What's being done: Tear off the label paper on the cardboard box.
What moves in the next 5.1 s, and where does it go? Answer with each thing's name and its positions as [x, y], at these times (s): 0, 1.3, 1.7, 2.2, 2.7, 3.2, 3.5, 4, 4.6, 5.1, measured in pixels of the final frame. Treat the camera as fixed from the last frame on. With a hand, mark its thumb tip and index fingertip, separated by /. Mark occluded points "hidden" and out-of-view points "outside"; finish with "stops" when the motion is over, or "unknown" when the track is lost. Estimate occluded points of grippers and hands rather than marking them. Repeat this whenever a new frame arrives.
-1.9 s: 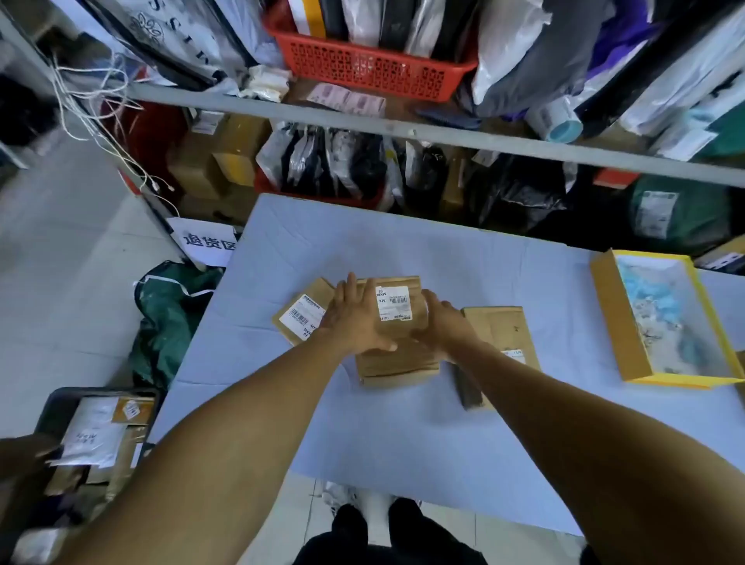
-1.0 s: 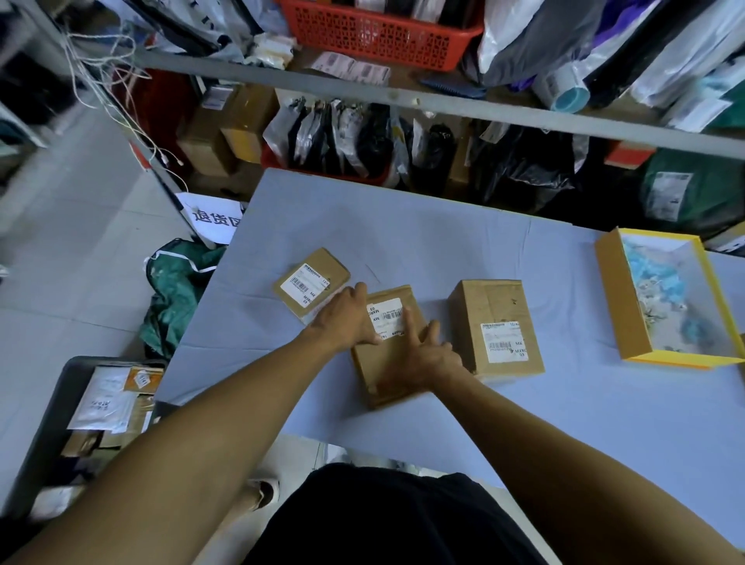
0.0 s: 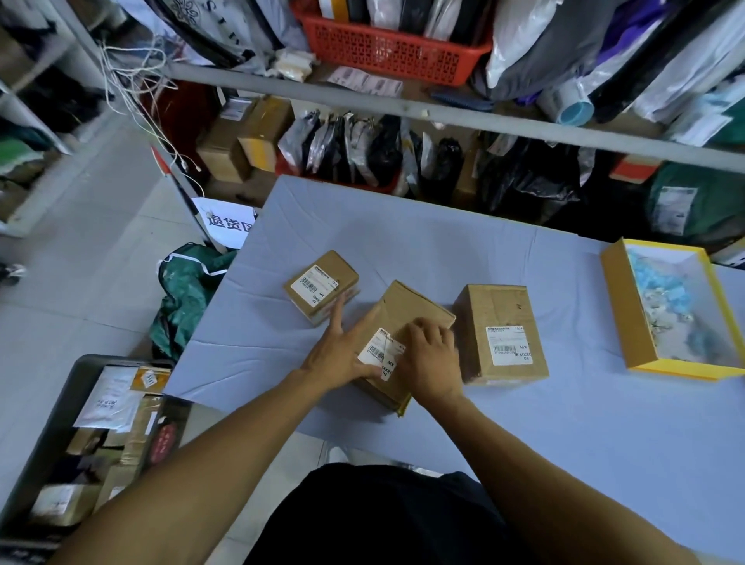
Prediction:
large brown cardboard box: [402, 344] [399, 360] stops
white shipping label from the large box: [382, 353] [399, 378] stops
left hand: [381, 372]/[373, 308] [391, 400]/[388, 329] [391, 399]/[386, 327] [390, 398]/[385, 328] [389, 398]/[384, 328] [390, 398]/[385, 326] [392, 402]/[386, 321] stops
right hand: [401, 351]/[407, 325] [413, 376]/[409, 360] [414, 375]/[412, 354] [412, 371]/[414, 360] [421, 357]/[423, 353] [424, 355]/[419, 359] [416, 360]/[413, 361] [412, 363]/[415, 361] [403, 362]/[410, 365] [409, 358]/[413, 361]

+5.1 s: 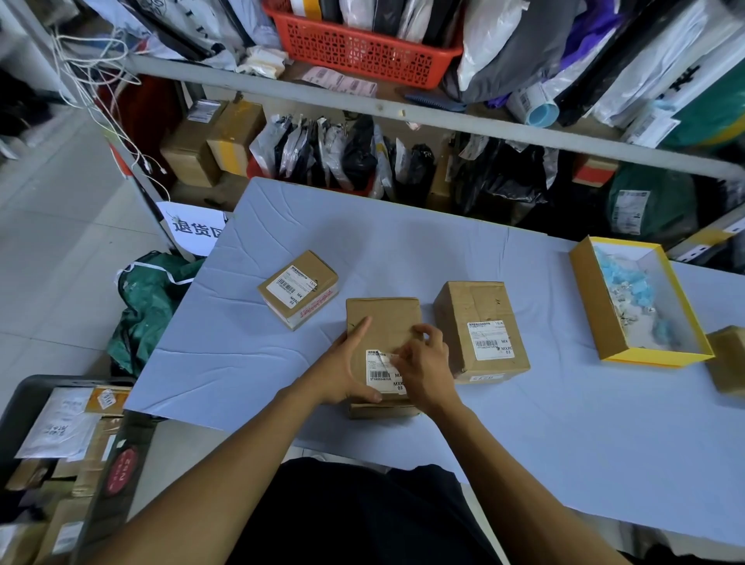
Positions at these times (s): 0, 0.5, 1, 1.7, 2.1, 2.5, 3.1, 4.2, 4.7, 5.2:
right hand: [394, 356]/[398, 359] [391, 360]/[401, 358] [392, 362]/[410, 371] [393, 362]/[406, 371] [393, 363]/[400, 363] [393, 362]/[399, 362] [393, 363]/[400, 363] [396, 360]/[405, 368] stops

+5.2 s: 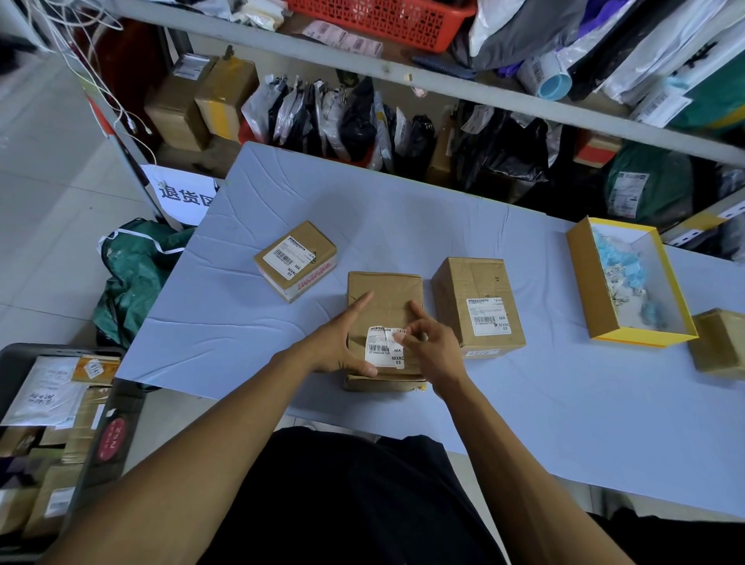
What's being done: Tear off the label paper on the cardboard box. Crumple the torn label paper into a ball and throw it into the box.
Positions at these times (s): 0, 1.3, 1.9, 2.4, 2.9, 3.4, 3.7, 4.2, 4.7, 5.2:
large brown cardboard box: [385, 330] [385, 331] [387, 322] [386, 316] [388, 309] [391, 310] [390, 312] [388, 313] [389, 311] [392, 317]
white shipping label from the large box: [384, 347] [393, 334] [395, 320] [404, 234] [391, 226] [406, 232] [400, 230] [400, 250] [401, 234] [412, 218]
left hand: [376, 375]/[371, 293] [378, 374]/[371, 293] [376, 363]/[372, 284] [377, 353]/[370, 252] [386, 291]/[369, 257] [390, 333]/[384, 247] [400, 304]/[386, 258] [375, 351]/[374, 253] [384, 308]/[376, 257] [376, 225]/[373, 227]
right hand: [395, 336]/[407, 343] [405, 325]/[412, 333] [407, 314]/[417, 323] [378, 347]/[406, 252] [372, 300]/[400, 239] [397, 337]/[415, 249] [395, 305]/[411, 241] [381, 356]/[410, 264] [382, 307]/[410, 243] [416, 239]/[421, 226]

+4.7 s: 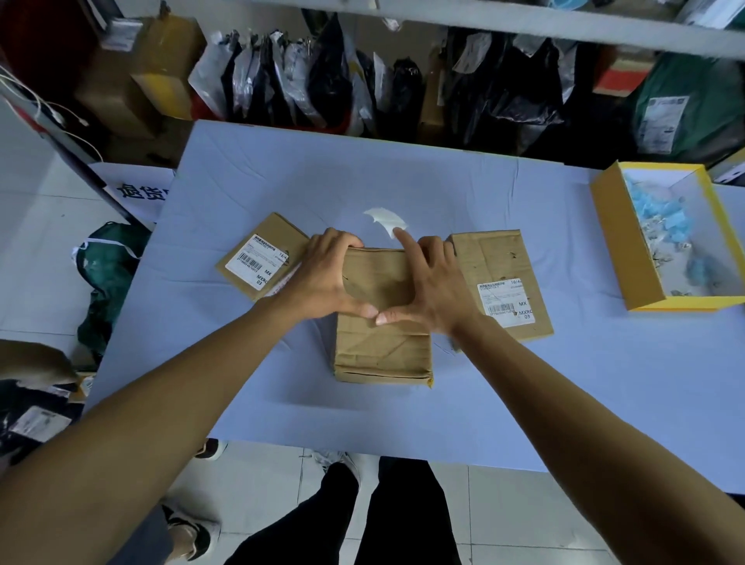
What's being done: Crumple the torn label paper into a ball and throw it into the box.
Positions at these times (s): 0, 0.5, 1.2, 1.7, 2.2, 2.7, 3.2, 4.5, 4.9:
white shipping label from the large box: [387, 220] [399, 198] [430, 210] [411, 187] [435, 185] [428, 167] [436, 157] [485, 176] [598, 189]
left hand: [376, 315]/[360, 250] [354, 212]/[351, 215] [401, 196]/[401, 195] [390, 180]/[396, 176] [437, 197]/[427, 186] [415, 157]/[418, 162] [420, 170]/[420, 170] [483, 175]/[476, 186] [517, 158]/[499, 180]
right hand: [372, 317]/[400, 229] [406, 225]/[411, 206] [418, 195]/[420, 194] [423, 195]/[412, 184] [434, 183]/[437, 171] [444, 151]/[430, 167] [445, 141]/[449, 160] [489, 171]/[492, 190] [607, 187]/[590, 184]

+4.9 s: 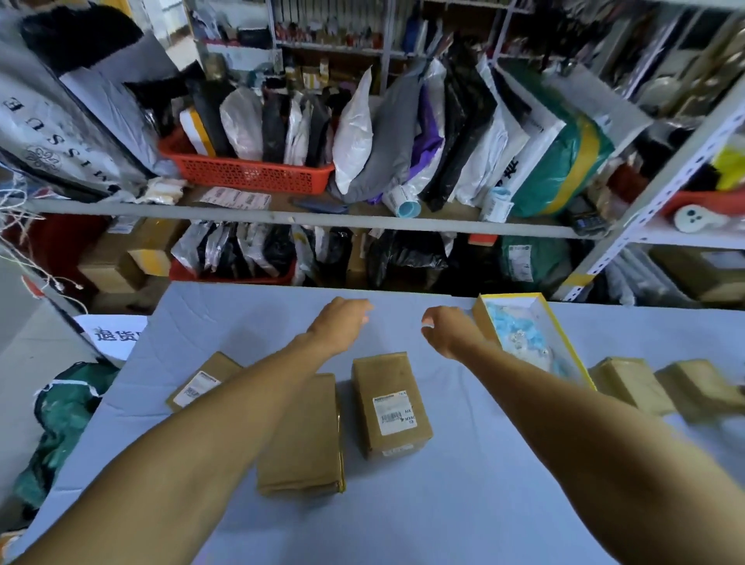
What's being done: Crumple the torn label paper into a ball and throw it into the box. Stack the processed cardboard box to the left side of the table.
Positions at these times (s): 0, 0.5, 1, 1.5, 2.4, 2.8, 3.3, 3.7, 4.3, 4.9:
large brown cardboard box: [304, 437] [304, 437] [304, 437] [304, 437] [304, 437] [302, 426] [241, 319] [174, 282] [195, 297] [191, 303]
white shipping label from the large box: [427, 325] [539, 361] [566, 341] hidden hidden hidden hidden hidden hidden hidden
left hand: [365, 313]/[358, 326] [498, 328]/[499, 327] [564, 340]/[558, 330] [559, 357]/[545, 312] [305, 451]/[282, 379] [288, 524]/[282, 416] [240, 388]/[212, 313] [147, 334]/[139, 268] [167, 330]/[172, 284] [167, 415]/[182, 355]
right hand: [429, 324]/[425, 321] [547, 362]/[549, 353] [581, 344]/[580, 337] [576, 338]/[575, 332] [336, 400]/[334, 382] [310, 508]/[311, 413] [241, 382]/[248, 309] [166, 330]/[171, 268] [180, 329]/[198, 286] [174, 398]/[219, 355]

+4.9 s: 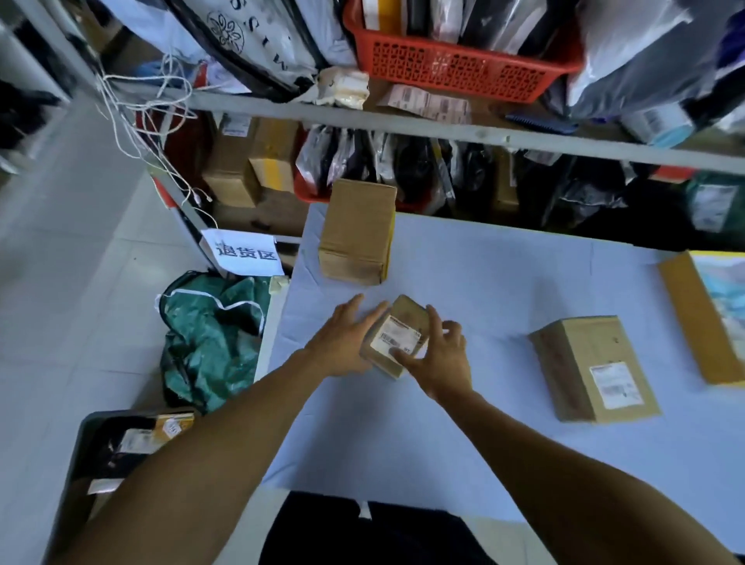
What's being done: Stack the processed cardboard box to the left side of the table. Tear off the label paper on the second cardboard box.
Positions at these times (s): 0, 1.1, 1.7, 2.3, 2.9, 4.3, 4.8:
small brown cardboard box: [398, 335] [528, 436] [530, 432] [524, 440] stops
white shipping label on the small box: [396, 339] [560, 460] [568, 457] [563, 472] stops
left hand: [376, 362]/[381, 299] [566, 499]/[546, 431] [584, 488]/[551, 412] [571, 502]/[543, 423] [572, 503]/[544, 424] [573, 508]/[545, 425] [565, 519]/[548, 426]
right hand: [392, 349]/[428, 305] [581, 501]/[578, 428] [590, 446]/[577, 431] [574, 460]/[579, 454] [578, 454]/[584, 454] [569, 455]/[576, 462] [572, 460]/[582, 464]

